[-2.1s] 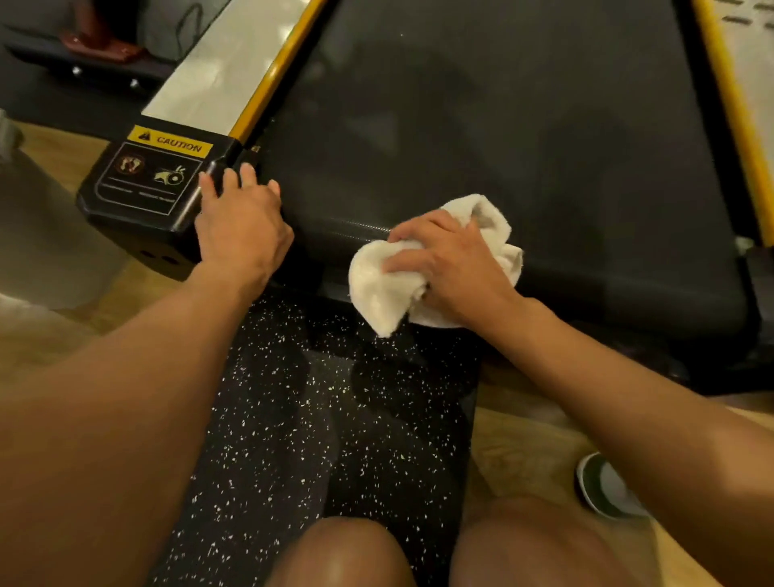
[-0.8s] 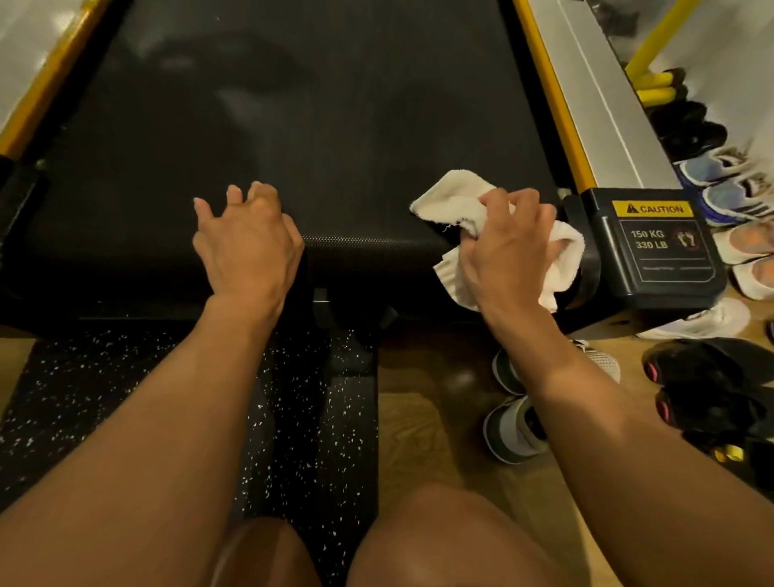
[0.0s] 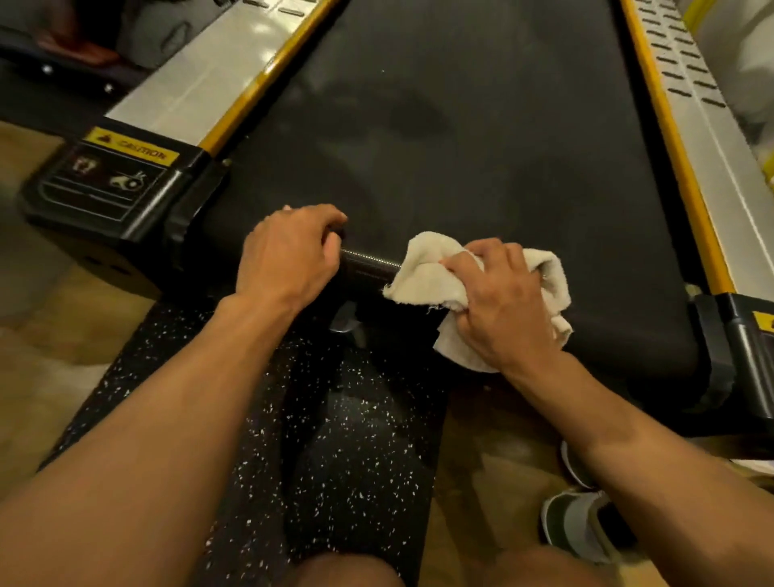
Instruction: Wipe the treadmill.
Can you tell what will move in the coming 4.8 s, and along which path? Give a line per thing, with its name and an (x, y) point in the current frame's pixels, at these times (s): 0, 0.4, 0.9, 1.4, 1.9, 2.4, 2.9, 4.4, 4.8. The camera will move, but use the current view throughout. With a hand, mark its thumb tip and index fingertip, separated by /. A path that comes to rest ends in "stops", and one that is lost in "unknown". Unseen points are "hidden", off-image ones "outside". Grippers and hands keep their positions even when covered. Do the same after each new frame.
white towel: (474, 294) (315, 228) (323, 249) (409, 81) (382, 77) (292, 278) (477, 127) (605, 220) (595, 312)
left hand: (330, 227)/(343, 208) (225, 181)/(255, 184) (255, 158)/(261, 167) (329, 104)/(326, 91) (308, 79)/(300, 41) (284, 162)/(288, 160) (406, 143)/(385, 122) (485, 243)/(480, 207) (491, 253)/(486, 212)
right hand: (457, 292)/(450, 262) (295, 222)/(286, 204) (316, 234)/(285, 220) (409, 60)/(405, 63) (383, 71)/(367, 70) (268, 284)/(272, 287) (490, 124)/(468, 100) (610, 222)/(604, 198) (591, 333)/(588, 292)

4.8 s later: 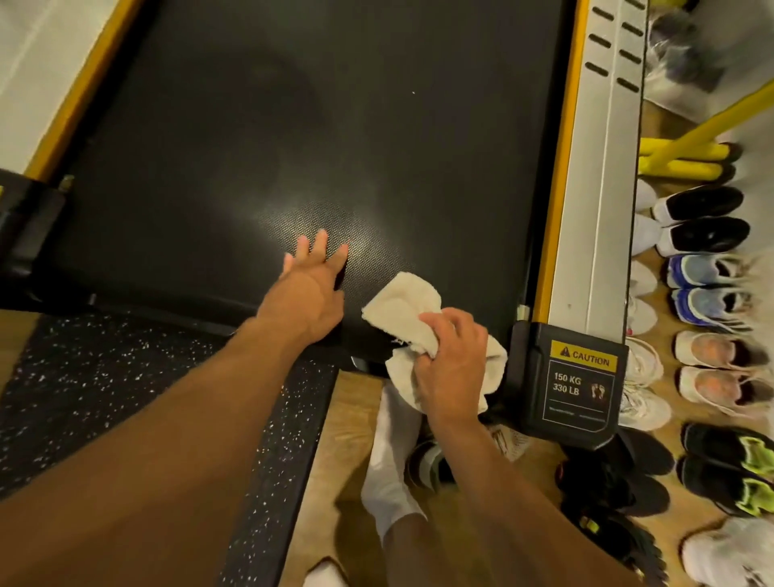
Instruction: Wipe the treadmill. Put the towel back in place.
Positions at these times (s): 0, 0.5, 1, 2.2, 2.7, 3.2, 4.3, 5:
white towel: (423, 339) (253, 424) hidden hidden hidden hidden hidden hidden
left hand: (338, 285)/(342, 238) (167, 326)/(182, 354) unknown
right hand: (419, 354)/(420, 322) (258, 378)/(254, 363) unknown

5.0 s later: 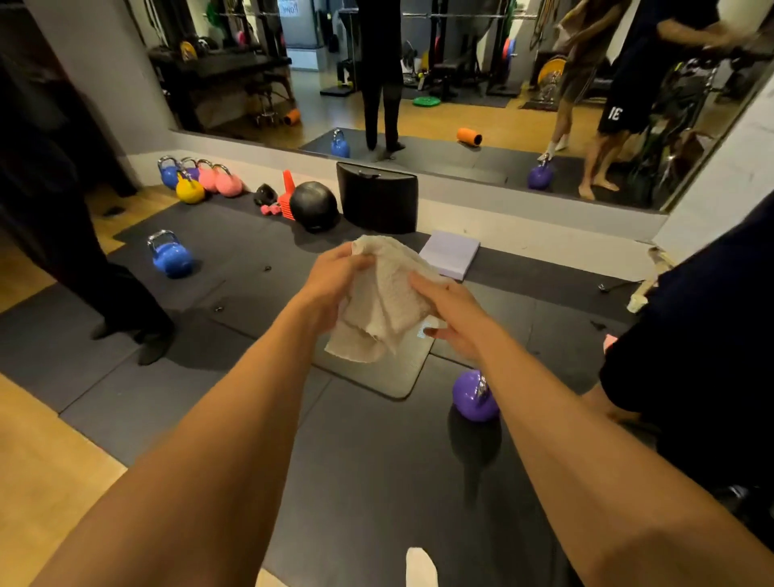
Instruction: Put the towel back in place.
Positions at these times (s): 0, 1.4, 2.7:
white towel: (381, 297) (360, 92) (375, 143)
left hand: (372, 257)/(380, 251) (346, 75)/(347, 81) (370, 140)/(369, 141)
right hand: (406, 278)/(417, 282) (372, 72)/(373, 83) (384, 141)/(384, 140)

